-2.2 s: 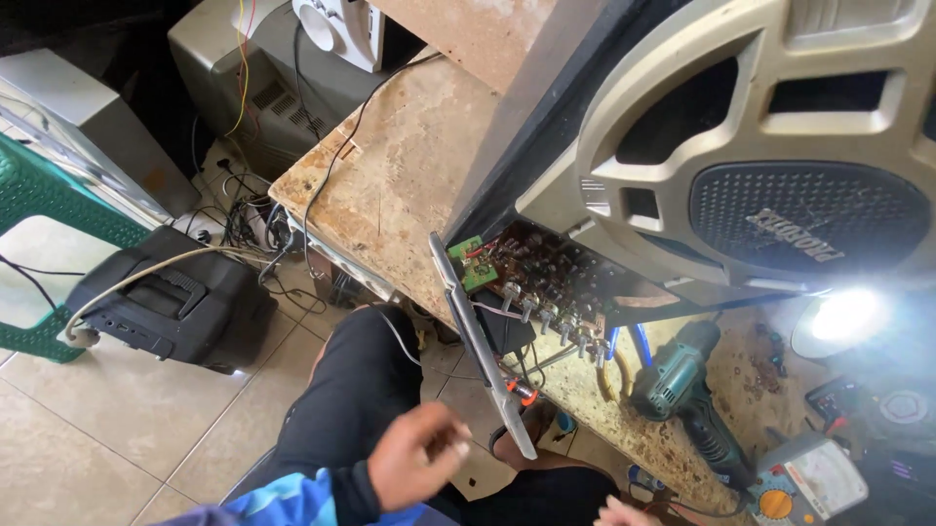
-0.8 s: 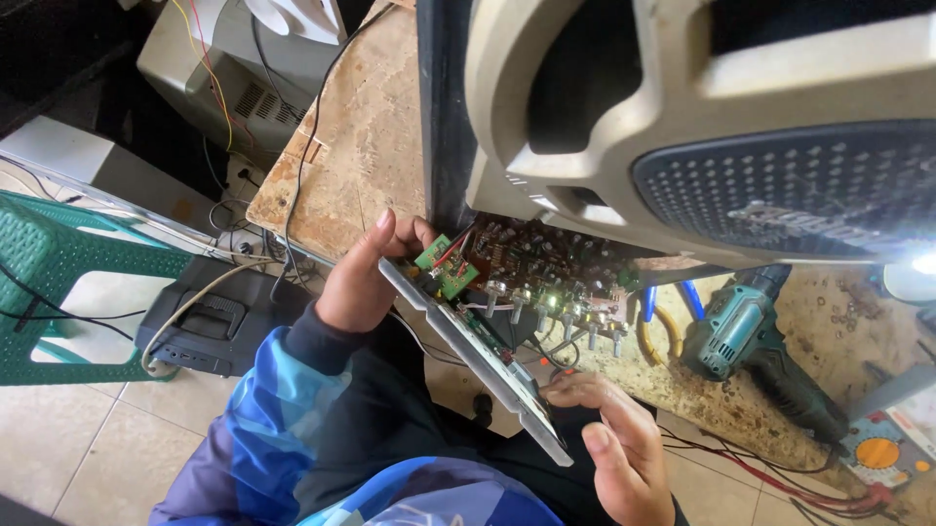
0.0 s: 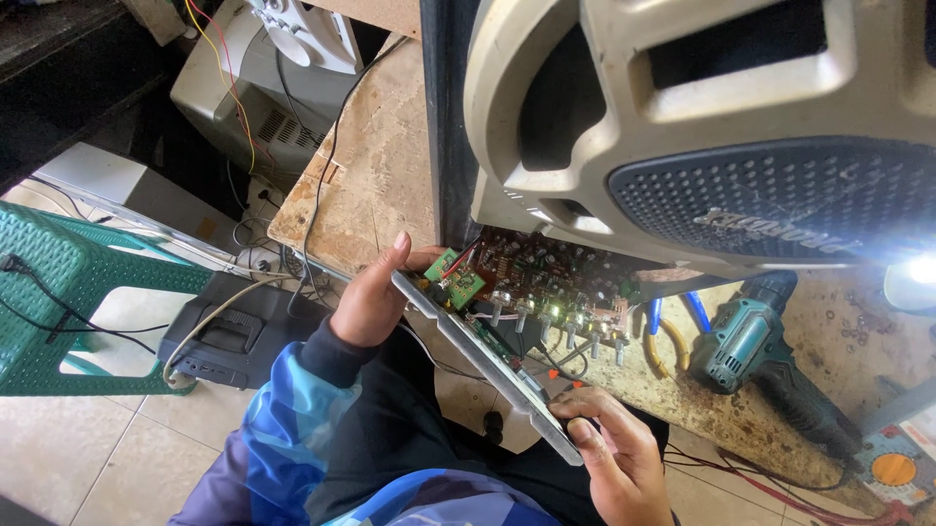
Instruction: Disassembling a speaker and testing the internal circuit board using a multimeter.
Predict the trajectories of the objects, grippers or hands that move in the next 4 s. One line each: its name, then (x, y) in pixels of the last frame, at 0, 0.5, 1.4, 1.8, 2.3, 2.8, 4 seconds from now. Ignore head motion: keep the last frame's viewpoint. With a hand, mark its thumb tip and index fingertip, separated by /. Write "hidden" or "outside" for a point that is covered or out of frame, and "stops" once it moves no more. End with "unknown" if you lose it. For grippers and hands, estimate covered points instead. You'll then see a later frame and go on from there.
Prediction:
gray speaker control panel: (486, 365) (483, 362) (467, 365) (463, 364) (462, 363) (455, 360) (470, 361)
left hand: (404, 235)/(463, 265) (407, 252)/(448, 255) (432, 256)/(422, 273) (429, 261)/(436, 254) (420, 243)/(418, 241) (418, 240)/(414, 239) (391, 232)/(428, 244)
right hand: (578, 420)/(554, 415) (584, 414)/(561, 411) (585, 421)/(562, 418) (587, 421)/(565, 419) (587, 423)/(565, 423) (584, 423)/(561, 421) (560, 427)/(540, 429)

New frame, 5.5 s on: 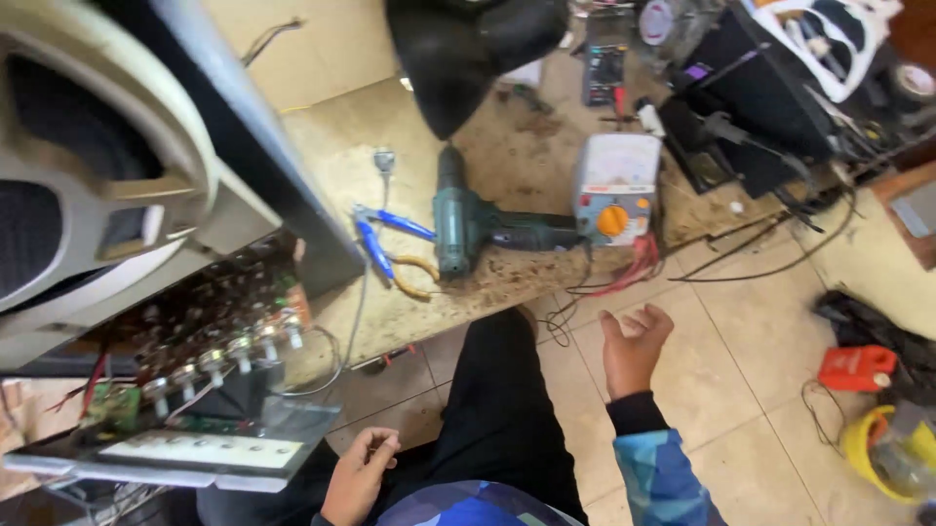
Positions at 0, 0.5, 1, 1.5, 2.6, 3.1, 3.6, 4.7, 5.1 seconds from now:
red multimeter probe: hidden (667, 222) (676, 302) hidden hidden hidden hidden outside outside
black multimeter probe: hidden (678, 220) (702, 333) (666, 341) hidden hidden hidden (243, 432) (219, 446)
left hand: (393, 438)/(399, 442) (478, 406)/(483, 408) (589, 334)/(557, 298) (613, 359)/(612, 374) (569, 350)/(584, 365) (582, 454)/(594, 387) outside outside outside
right hand: (608, 315)/(641, 309) (684, 255)/(677, 267) (709, 364)/(694, 366) (669, 338)/(680, 339) unknown

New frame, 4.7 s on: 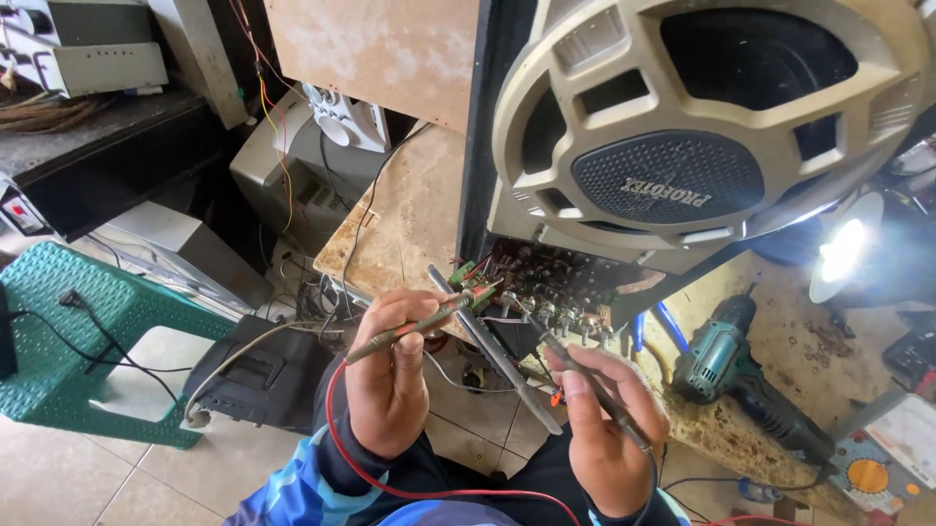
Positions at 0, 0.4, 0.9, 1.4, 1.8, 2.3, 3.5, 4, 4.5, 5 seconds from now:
red multimeter probe: (417, 324) (425, 318) (433, 322) (408, 288) (429, 282) (430, 279) (393, 316) (421, 319) (378, 271) (403, 279)
black multimeter probe: (592, 386) (568, 379) (581, 367) (579, 366) (525, 349) (521, 342) (535, 354) (535, 347) (525, 345) (524, 342)
left hand: (407, 334)/(430, 310) (414, 326)/(432, 311) (412, 321)/(415, 312) (395, 289)/(398, 278) (433, 279)/(433, 274) (438, 278)/(434, 271) (419, 298)/(396, 306) (443, 295)/(424, 299) (373, 281)/(393, 259) (433, 282)/(434, 276)
right hand: (569, 381)/(568, 355) (543, 376)/(542, 348) (571, 367)/(566, 346) (562, 352)/(553, 334) (505, 341)/(503, 324) (504, 339)/(500, 311) (514, 343)/(510, 325) (515, 340)/(512, 322) (507, 342)/(503, 319) (505, 340)/(503, 317)

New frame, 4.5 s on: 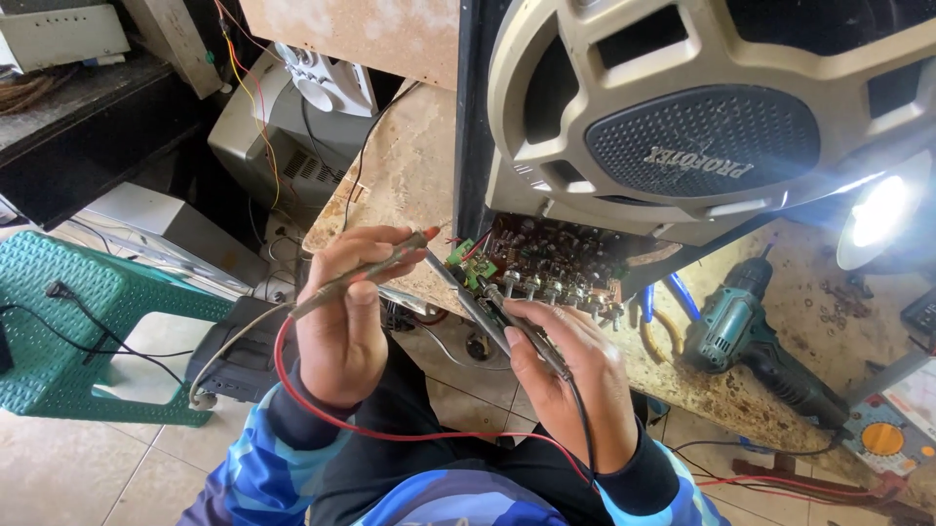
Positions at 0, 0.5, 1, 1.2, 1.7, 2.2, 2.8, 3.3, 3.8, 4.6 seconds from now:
red multimeter probe: (366, 270) (397, 270) (411, 270) (389, 268) (381, 261) (415, 258) (427, 241) (410, 246) (412, 378) (807, 390)
black multimeter probe: (532, 336) (531, 333) (533, 336) (535, 332) (538, 334) (537, 341) (530, 341) (530, 341) (612, 351) hidden
left hand: (360, 283)/(382, 254) (430, 271)/(431, 264) (440, 269)/(439, 265) (430, 268)/(436, 263) (427, 261)/(424, 259) (439, 266)/(432, 261) (429, 263)/(421, 256) (430, 261)/(430, 257) (446, 339)/(461, 313) (470, 230)/(474, 221)
right hand: (513, 335)/(508, 308) (511, 332)/(508, 305) (513, 329)/(509, 307) (520, 326)/(514, 310) (525, 328)/(520, 311) (514, 333)/(511, 304) (508, 332)/(506, 306) (510, 328)/(505, 299) (611, 406)/(598, 372) (853, 462)/(800, 430)

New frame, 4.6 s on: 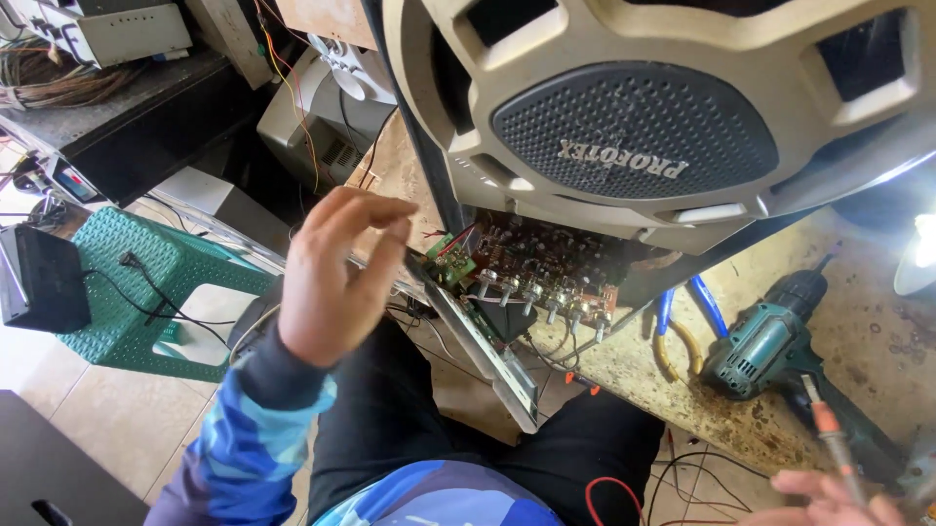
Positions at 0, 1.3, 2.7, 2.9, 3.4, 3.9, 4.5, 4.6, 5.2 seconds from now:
red multimeter probe: (834, 438) (874, 455) (863, 455) (860, 453) (854, 450) (846, 444) (840, 443) (840, 443) (835, 438)
black multimeter probe: hidden (906, 439) (892, 438) (885, 437) (879, 433) (870, 425) (866, 424) (866, 423) (860, 417)
left hand: (406, 229)/(417, 219) (425, 234)/(424, 237) (420, 227)/(417, 215) (419, 224)/(414, 207) (419, 229)/(414, 218) (425, 224)/(412, 216) stops
right hand: outside/(820, 484) (866, 434)/(889, 437) (850, 435)/(870, 431) (845, 432)/(867, 431) (842, 428)/(863, 428) (835, 420)/(854, 421) (828, 420)/(846, 419) (828, 418)/(848, 419) (821, 414)/(844, 412)

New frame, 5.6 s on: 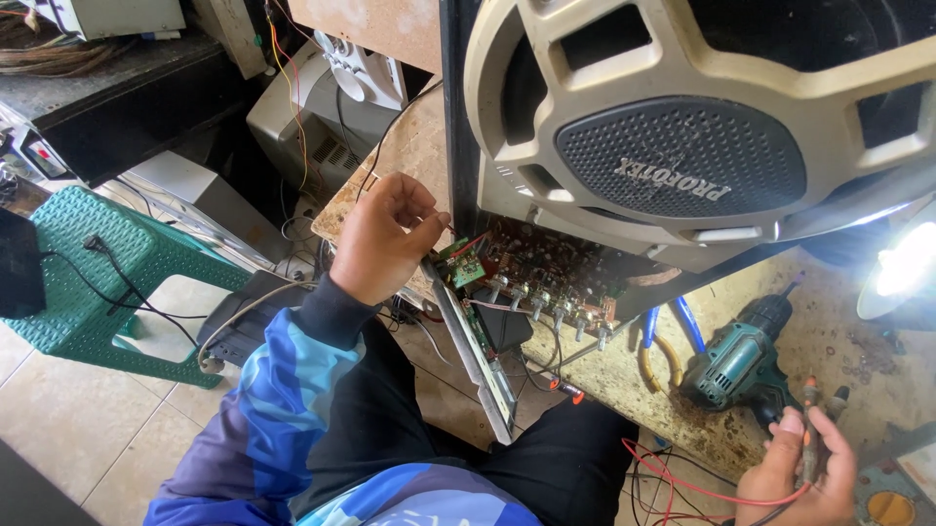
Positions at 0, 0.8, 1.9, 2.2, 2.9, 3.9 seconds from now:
gray speaker control panel: (471, 351) (462, 338) (469, 330) (472, 331) (462, 328) (475, 328)
red multimeter probe: (810, 434) hidden (791, 380) stops
black multimeter probe: (831, 415) hidden (802, 373) stops
left hand: (442, 217)/(428, 213) (406, 255)/(435, 241) (388, 218)/(435, 258) (389, 215)/(433, 256) (386, 212)/(434, 256) (385, 232)/(435, 264)
right hand: (794, 413)/(812, 410) (777, 382)/(776, 363) (613, 327)/(609, 317) (612, 328)/(608, 307) (608, 330)/(609, 305) (633, 311)/(628, 296)

